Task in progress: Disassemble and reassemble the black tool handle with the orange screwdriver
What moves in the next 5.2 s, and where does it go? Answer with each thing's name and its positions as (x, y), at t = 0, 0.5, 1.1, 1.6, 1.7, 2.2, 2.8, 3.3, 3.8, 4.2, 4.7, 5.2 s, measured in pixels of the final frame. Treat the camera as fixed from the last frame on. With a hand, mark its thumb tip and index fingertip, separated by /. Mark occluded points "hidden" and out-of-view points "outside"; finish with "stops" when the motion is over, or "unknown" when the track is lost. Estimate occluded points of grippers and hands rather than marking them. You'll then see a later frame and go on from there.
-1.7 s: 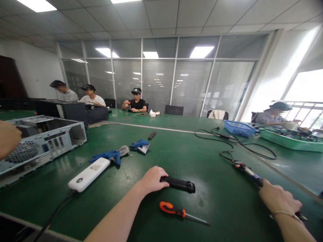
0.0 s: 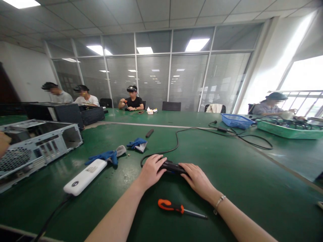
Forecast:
black plastic handle shell: (173, 167) (176, 171) (177, 170) (177, 171) (177, 170) (177, 171) (177, 170) (177, 170) (176, 170) (176, 171) stops
corded electric screwdriver body: (175, 171) (178, 176) stops
left hand: (165, 170)/(168, 159) (168, 178)/(169, 163) (165, 178)/(167, 166) (165, 178)/(167, 166) (165, 177)/(167, 166) (167, 179)/(168, 167) (166, 179)/(167, 166) (166, 175)/(167, 164) (160, 178)/(164, 165) (163, 177)/(164, 164) stops
right hand: (183, 174)/(179, 165) (186, 177)/(181, 168) (189, 177)/(184, 168) (189, 178)/(184, 169) (189, 178)/(184, 169) (189, 179)/(185, 169) (188, 179)/(184, 169) (187, 176)/(184, 168) (187, 177)/(183, 168) (186, 176)/(182, 169) (186, 177)/(181, 168) (183, 178)/(180, 167)

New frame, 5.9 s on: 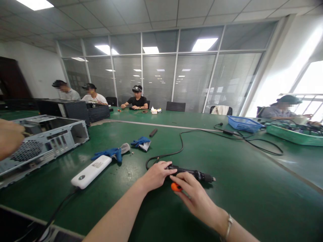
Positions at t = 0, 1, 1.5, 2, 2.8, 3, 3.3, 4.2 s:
black plastic handle shell: (186, 172) (181, 170) (182, 172) (184, 171) (183, 171) (183, 171) (185, 172) (194, 174)
corded electric screwdriver body: (192, 175) (183, 173) (185, 174) (202, 177) stops
orange-handled screwdriver: (179, 188) (187, 169) (189, 169) (181, 177) (181, 179) (180, 180) (178, 178) (173, 173)
left hand: (167, 173)/(177, 171) (174, 173)/(174, 167) (170, 172)/(175, 166) stops
right hand: (179, 192)/(170, 179) (190, 173)/(193, 162) (192, 173)/(196, 162) (184, 180)/(184, 172) (183, 183)/(183, 176) (182, 184)/(180, 176) (178, 181)/(170, 172) (173, 177)/(169, 167)

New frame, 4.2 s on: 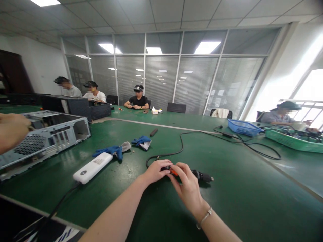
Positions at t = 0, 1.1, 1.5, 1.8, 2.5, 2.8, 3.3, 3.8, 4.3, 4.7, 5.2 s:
black plastic handle shell: (193, 174) (193, 174) (193, 174) (195, 175) (182, 174) (185, 177) (187, 178) (186, 176) (187, 176) (181, 176) (181, 176)
corded electric screwdriver body: (199, 177) (199, 177) (199, 177) (201, 177) (183, 176) (188, 180) (190, 181) (189, 180) (190, 180) (206, 183) (207, 183)
orange-handled screwdriver: (173, 171) (172, 169) (172, 172) (174, 170) (183, 164) (189, 161) (190, 161) (181, 154) (185, 154) (182, 154) (183, 157)
left hand: (169, 172)/(174, 167) (169, 173)/(175, 167) (168, 172)/(175, 167) (169, 174)/(173, 168) (170, 178)/(172, 170) (173, 181)/(175, 173) stops
right hand: (174, 176)/(170, 166) (175, 175)/(171, 163) (175, 175)/(170, 165) (177, 175)/(174, 163) (186, 168)/(194, 156) (191, 162)/(203, 150) (192, 160)/(202, 149) (181, 153)/(184, 140) (184, 155)/(188, 142) (181, 157)/(184, 144) (180, 158)/(185, 146)

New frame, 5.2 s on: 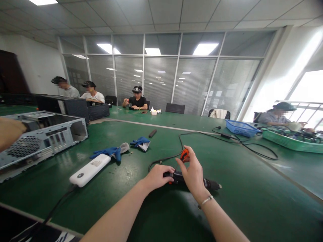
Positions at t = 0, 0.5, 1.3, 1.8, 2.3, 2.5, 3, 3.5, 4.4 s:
black plastic handle shell: (181, 177) (181, 177) (181, 178) (181, 176) (181, 177) (183, 177) (182, 176) (184, 177) (198, 181)
orange-handled screwdriver: (183, 158) (182, 156) (183, 156) (183, 156) (181, 158) (182, 157) (182, 158) (175, 164) (171, 165)
left hand: (174, 182)/(176, 175) (174, 182)/(175, 175) (174, 182)/(176, 175) (166, 177)/(169, 171) (165, 179)/(168, 171) (165, 178)/(170, 172) (165, 174)/(167, 173) stops
right hand: (180, 159)/(185, 147) (181, 159)/(185, 146) (181, 160)/(185, 146) (181, 159)/(186, 146) (181, 159)/(185, 146) (182, 159)/(185, 146) (181, 161)/(187, 149) (175, 168)/(179, 157) (173, 170)/(174, 158)

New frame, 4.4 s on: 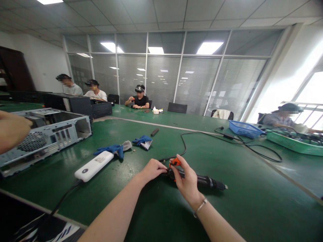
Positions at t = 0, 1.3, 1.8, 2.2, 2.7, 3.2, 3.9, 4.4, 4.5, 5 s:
black plastic handle shell: (199, 179) (196, 179) (196, 179) (195, 179) (196, 179) (196, 179) (193, 178) (197, 179) (197, 179) (189, 176)
corded electric screwdriver body: (202, 183) (198, 182) (198, 182) (198, 182) (198, 183) (198, 183) (196, 182) (199, 183) (199, 183) (193, 180)
orange-handled screwdriver: (174, 163) (172, 165) (169, 165) (169, 164) (170, 164) (171, 165) (167, 166) (170, 166) (171, 166) (161, 189)
right hand: (175, 168)/(177, 156) (172, 169)/(170, 158) (171, 169)/(168, 158) (172, 169)/(167, 157) (172, 168)/(168, 158) (172, 169)/(168, 159) (171, 171)/(165, 160) (173, 171)/(167, 161) (174, 171)/(172, 159) (169, 198)/(159, 186)

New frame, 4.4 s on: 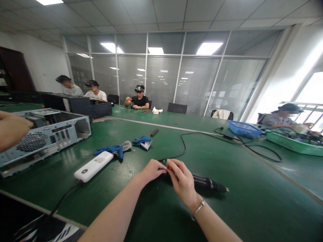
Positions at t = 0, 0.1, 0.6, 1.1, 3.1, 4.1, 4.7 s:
black plastic handle shell: (196, 179) (196, 179) (188, 177) (189, 176) (257, 176) (247, 169) (235, 172)
corded electric screwdriver body: (198, 184) (198, 183) (192, 180) (195, 179) (264, 183) (257, 175) (265, 183)
orange-handled screwdriver: (169, 167) (170, 166) (161, 189) (169, 204) (181, 205) stops
right hand: (172, 171)/(167, 161) (174, 171)/(171, 159) (169, 198)/(158, 186) (178, 213)/(166, 198) (264, 183)/(268, 189) (251, 177)/(257, 180) (243, 182)/(249, 186)

